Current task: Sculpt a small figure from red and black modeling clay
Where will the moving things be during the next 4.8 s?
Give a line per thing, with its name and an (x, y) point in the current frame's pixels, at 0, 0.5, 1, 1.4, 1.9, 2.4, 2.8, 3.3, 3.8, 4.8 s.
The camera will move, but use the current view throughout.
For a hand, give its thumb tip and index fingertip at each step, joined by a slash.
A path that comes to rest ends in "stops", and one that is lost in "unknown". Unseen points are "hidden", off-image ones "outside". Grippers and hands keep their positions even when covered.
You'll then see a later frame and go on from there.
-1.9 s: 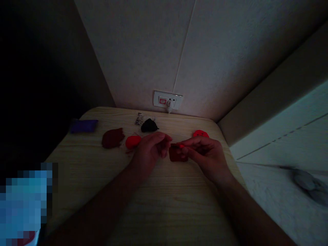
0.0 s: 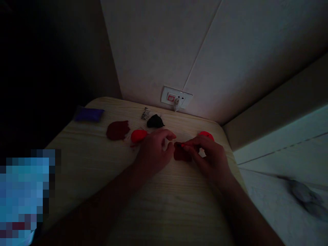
left hand: (170, 143)/(175, 139) (178, 156)/(175, 143) (178, 156)/(175, 145) (178, 156)/(175, 145) (178, 156)/(175, 145) (178, 155)/(175, 145) (178, 155)/(175, 144) (177, 156)/(174, 144) (179, 147)/(182, 146) (144, 137)/(142, 137)
right hand: (187, 147)/(185, 147) (183, 149)/(179, 151) (182, 149)/(178, 151) (182, 149)/(178, 150) (182, 149)/(179, 150) (182, 149)/(178, 151) (182, 150)/(178, 150) (193, 142)/(191, 143) (196, 135)/(196, 151) (192, 138)/(194, 154)

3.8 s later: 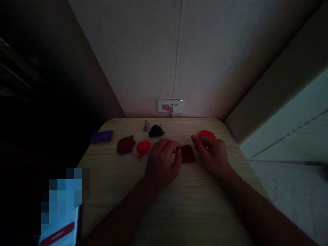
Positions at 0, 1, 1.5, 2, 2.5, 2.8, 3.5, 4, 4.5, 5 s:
bright red clay lump: (143, 147) (143, 144) (178, 144) (178, 149) (175, 151) (175, 153) (167, 149) (147, 135) (144, 137) (142, 141)
small red clay piece: hidden hidden hidden hidden hidden hidden (202, 136) (193, 135) (190, 141) hidden
left hand: (178, 150)/(181, 149) (147, 147)/(145, 147) (181, 148)/(181, 138) (179, 154)/(182, 141) (178, 155)/(180, 144) (180, 155)/(180, 150) (173, 148)/(173, 145) (151, 133)/(146, 125) (145, 129)/(146, 131) (147, 138)/(147, 138)
right hand: (192, 136)/(197, 151) (189, 140)/(195, 154) (186, 145)/(182, 141) (182, 153)/(182, 151) (180, 152)/(179, 151) (180, 156)/(182, 153) (203, 131)/(204, 132) (193, 136)/(194, 132) (189, 138)/(192, 140) (193, 134)/(190, 137)

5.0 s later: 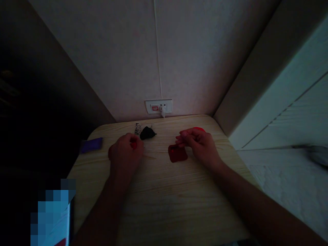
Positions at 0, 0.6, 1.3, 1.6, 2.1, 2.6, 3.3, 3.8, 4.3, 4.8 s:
bright red clay lump: (134, 145) (134, 146) (133, 151) (133, 151) (133, 151) (133, 151) (133, 151) (140, 146) (139, 150) (140, 151)
small red clay piece: hidden hidden hidden (179, 140) (170, 145) (153, 139) hidden hidden hidden hidden
left hand: (139, 141)/(139, 142) (139, 140)/(138, 142) (160, 149)/(165, 149) (163, 150)/(167, 150) (169, 151)/(170, 150) (153, 138)/(153, 138) (113, 147)/(113, 144) (141, 141)/(147, 148) (144, 146)/(148, 149) (145, 147)/(149, 150)
right hand: (181, 132)/(180, 135) (178, 136)/(178, 139) (185, 130)/(182, 131) (177, 141)/(180, 137) (173, 148)/(173, 145) (172, 148)/(170, 142) (132, 159)/(131, 149) (141, 153)/(140, 141) (150, 149)/(147, 148) (153, 149)/(153, 149)

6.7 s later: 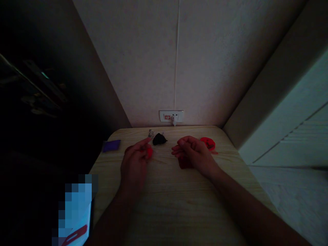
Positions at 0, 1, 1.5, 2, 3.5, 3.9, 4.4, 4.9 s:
left hand: (147, 152)/(150, 140) (178, 148)/(180, 142) (180, 151)/(181, 143) (182, 151)/(178, 144) (182, 152)/(180, 149) (182, 153)/(181, 149) (182, 153)/(182, 150) (183, 152)/(181, 152)
right hand: (179, 140)/(179, 145) (179, 155)/(172, 153) (183, 154)/(174, 151) (182, 155)/(176, 152) (183, 154)/(181, 153) (183, 154)/(181, 150) (183, 154)/(182, 151) (183, 155)/(182, 153)

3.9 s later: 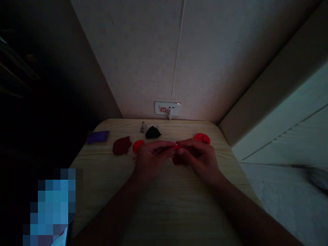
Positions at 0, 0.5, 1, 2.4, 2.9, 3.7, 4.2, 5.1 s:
left hand: (178, 149)/(176, 145) (178, 149)/(177, 146) (178, 149)/(176, 148) (178, 150)/(178, 146) (180, 153)/(171, 149) (181, 156)/(179, 151) (178, 151)/(177, 148) (177, 149)/(178, 148)
right hand: (178, 151)/(176, 146) (178, 150)/(178, 147) (178, 151)/(178, 149) (180, 148)/(179, 145) (176, 154)/(172, 150) (181, 150)/(179, 156) (179, 150)/(179, 149) (179, 153)/(179, 150)

